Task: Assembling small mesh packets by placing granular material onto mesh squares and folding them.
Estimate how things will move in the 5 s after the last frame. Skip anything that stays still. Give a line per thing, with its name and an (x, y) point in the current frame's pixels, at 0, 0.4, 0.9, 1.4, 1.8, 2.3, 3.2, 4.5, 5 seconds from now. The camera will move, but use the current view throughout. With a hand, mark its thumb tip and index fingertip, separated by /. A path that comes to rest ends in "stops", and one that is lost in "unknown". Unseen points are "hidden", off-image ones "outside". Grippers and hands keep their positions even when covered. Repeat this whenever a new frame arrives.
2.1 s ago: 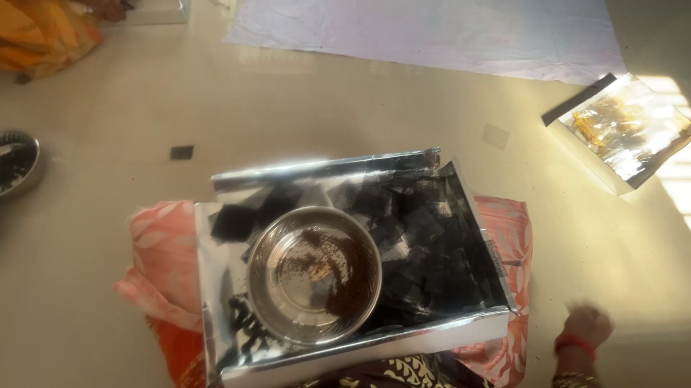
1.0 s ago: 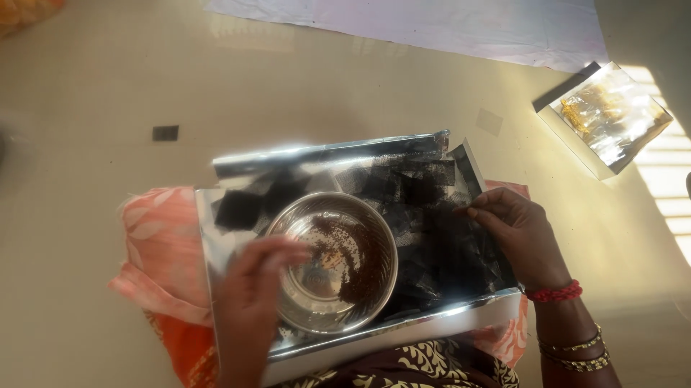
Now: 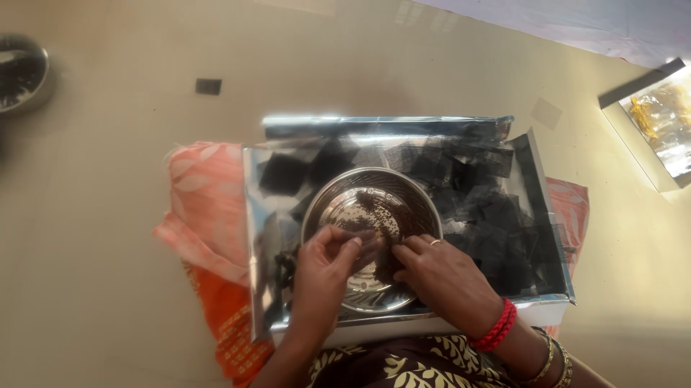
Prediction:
black mesh square: (365, 244) (366, 251) (384, 264) (383, 266) (388, 266) (381, 265) (382, 250) (385, 260) (387, 265)
left hand: (357, 240)/(361, 239) (355, 241)/(364, 232) (373, 255)/(385, 247) (381, 256)/(398, 252) (380, 257)/(396, 253) (376, 263)/(391, 255) (373, 258)/(374, 247) (376, 262)/(382, 257) (378, 266)/(386, 261)
right hand: (395, 275)/(393, 252) (401, 278)/(389, 266) (406, 261)/(394, 253) (404, 261)/(390, 255) (410, 257)/(401, 249) (400, 263)/(390, 240) (399, 248)/(391, 241) (399, 273)/(393, 261) (396, 271)/(391, 240)

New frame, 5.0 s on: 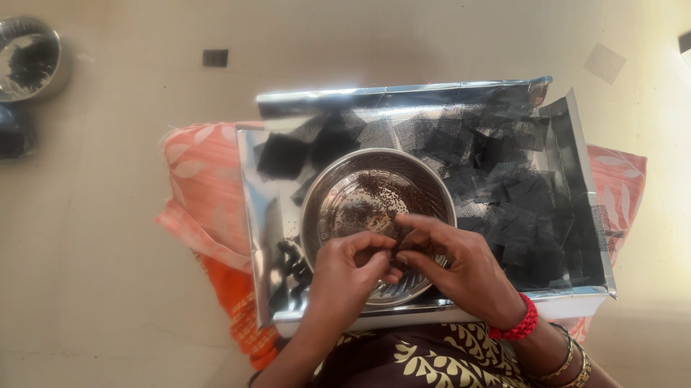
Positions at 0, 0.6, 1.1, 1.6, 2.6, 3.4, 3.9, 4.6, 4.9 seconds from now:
black mesh square: (395, 251) (404, 253) (397, 250) (407, 248) (400, 255) (393, 265) (404, 261) (389, 268) (404, 264)
left hand: (385, 252)/(395, 246) (399, 266)/(398, 254) (394, 256)/(391, 250) (400, 261)/(399, 236) (397, 269)/(397, 246) (389, 264)/(390, 257) (399, 273)/(402, 263) (387, 269)/(385, 265) (396, 279)/(391, 274)
right hand: (404, 259)/(399, 225) (414, 253)/(406, 243) (407, 252)/(401, 242) (420, 248)/(407, 243) (411, 251)/(401, 249) (400, 283)/(384, 255) (412, 261)/(408, 255) (417, 285)/(391, 260) (412, 263)/(403, 260)

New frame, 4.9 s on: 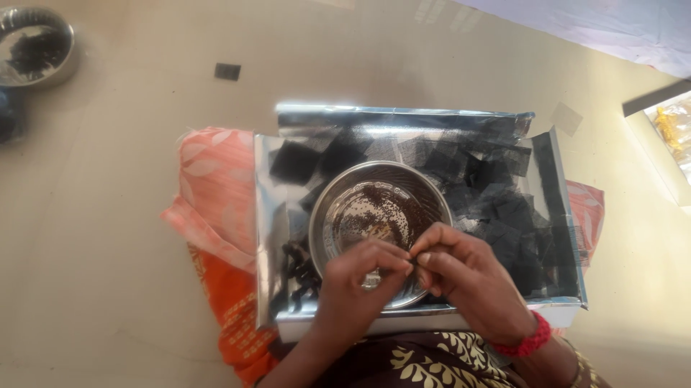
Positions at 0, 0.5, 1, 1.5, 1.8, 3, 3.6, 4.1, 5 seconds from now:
black mesh square: (415, 262) (381, 261) (407, 261) (394, 265) (381, 272) hidden hidden hidden hidden
black mesh square: hidden hidden hidden hidden hidden (562, 235) (564, 225) (501, 235) (462, 265)
left hand: (407, 276)/(403, 271) (390, 269)/(383, 255) (400, 279)/(393, 254) (389, 269)/(373, 225) (393, 281)/(383, 239) (300, 255)/(299, 232) (357, 228)/(359, 217) (471, 291)/(473, 285) (453, 256)/(458, 256)
right hand: (421, 262)/(413, 259) (411, 287)/(384, 247) (412, 272)/(400, 254) (412, 271)/(399, 231) (412, 291)/(385, 259) (557, 229)/(566, 219) (575, 219)/(571, 217) (527, 234)/(520, 225) (483, 278)/(476, 263)

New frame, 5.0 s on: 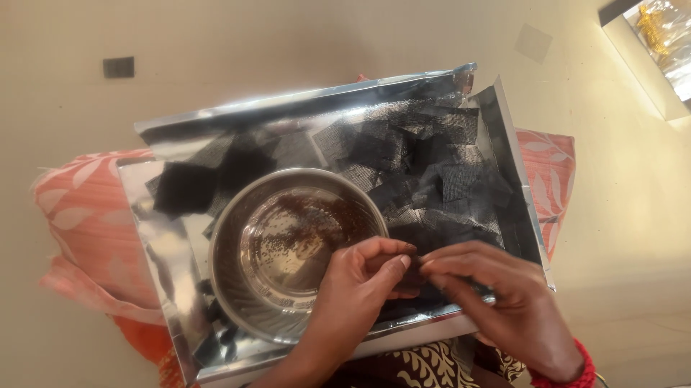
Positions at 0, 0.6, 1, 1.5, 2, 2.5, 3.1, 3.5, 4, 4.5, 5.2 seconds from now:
black mesh square: (417, 267) (412, 262) (306, 240) (270, 247) (305, 259) (344, 269) (348, 269) (341, 271) (344, 266) (344, 264) (349, 256)
left hand: (407, 259)/(415, 254) (410, 268)/(414, 252) (299, 238)/(310, 228) (252, 246)/(263, 233) (289, 250)/(305, 237) (335, 260)/(351, 248) (338, 263)/(355, 249) (328, 263)/(343, 248) (333, 264)/(347, 250) (335, 263)/(346, 251) (343, 270)/(346, 257)
right hand: (440, 282)/(431, 266) (432, 269)/(429, 254) (404, 253)/(398, 236) (347, 244)/(334, 211) (371, 282)/(354, 270) (364, 264)/(355, 256) (364, 265)/(356, 256) (379, 258)/(369, 244) (363, 284)/(350, 258) (361, 270)/(351, 256) (356, 268)/(349, 242)

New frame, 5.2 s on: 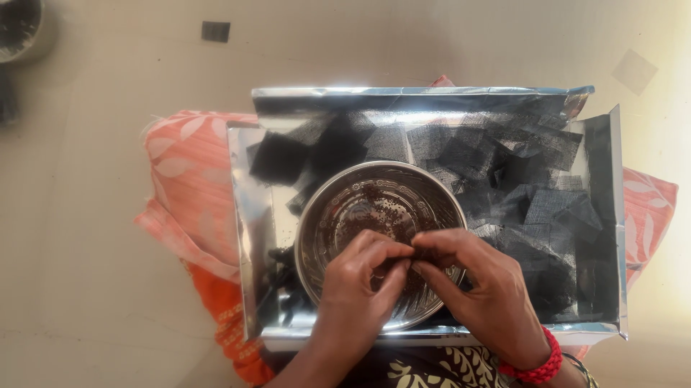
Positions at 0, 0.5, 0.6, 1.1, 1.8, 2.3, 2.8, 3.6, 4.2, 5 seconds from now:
black mesh square: (416, 257) (423, 251) (427, 249) (424, 262) (427, 272) (418, 274) (427, 261) (436, 277) (420, 276) (415, 287)
left hand: (406, 268)/(411, 256) (420, 270)/(411, 231) (418, 273)/(411, 231) (418, 270)/(411, 252) (420, 287)/(424, 265) (414, 281)/(406, 276) (421, 283)/(425, 271) (430, 295)/(431, 286) (412, 283)/(411, 273) (413, 283)/(408, 272)
right hand: (421, 269)/(420, 243) (435, 264)/(431, 240) (436, 261)/(433, 237) (426, 281)/(419, 255) (439, 271)/(430, 263) (428, 281)/(420, 273) (437, 273)/(429, 253) (446, 272)/(441, 267) (430, 294)/(416, 260) (429, 305)/(405, 258)

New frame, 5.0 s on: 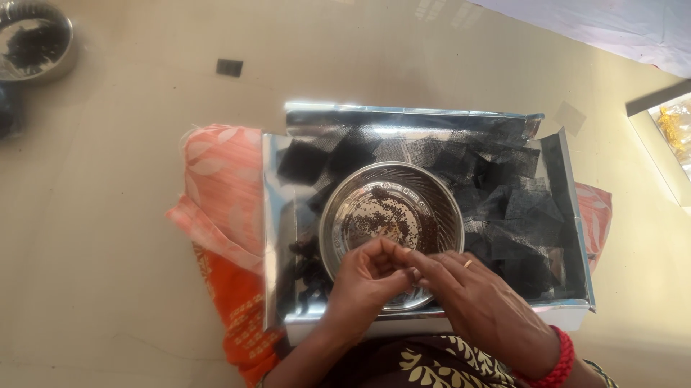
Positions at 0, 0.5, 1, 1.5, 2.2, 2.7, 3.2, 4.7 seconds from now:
black mesh square: (416, 274) (430, 267) (411, 269) (423, 267) hidden hidden hidden hidden
black mesh square: hidden hidden hidden hidden hidden (494, 225) (386, 238) (411, 259)
left hand: (413, 271)/(408, 263) (431, 285)/(423, 278) (416, 273)/(405, 262) (420, 284)/(415, 277) (307, 230)/(301, 221) (423, 240)/(418, 222) (379, 234)/(382, 229) (408, 249)/(422, 245)
right hand: (429, 288)/(407, 246) (442, 263)/(431, 246) (439, 287)/(411, 246) (436, 274)/(426, 250) (511, 231)/(521, 201) (520, 234)/(515, 226) (419, 256)/(415, 238) (434, 252)/(424, 241)

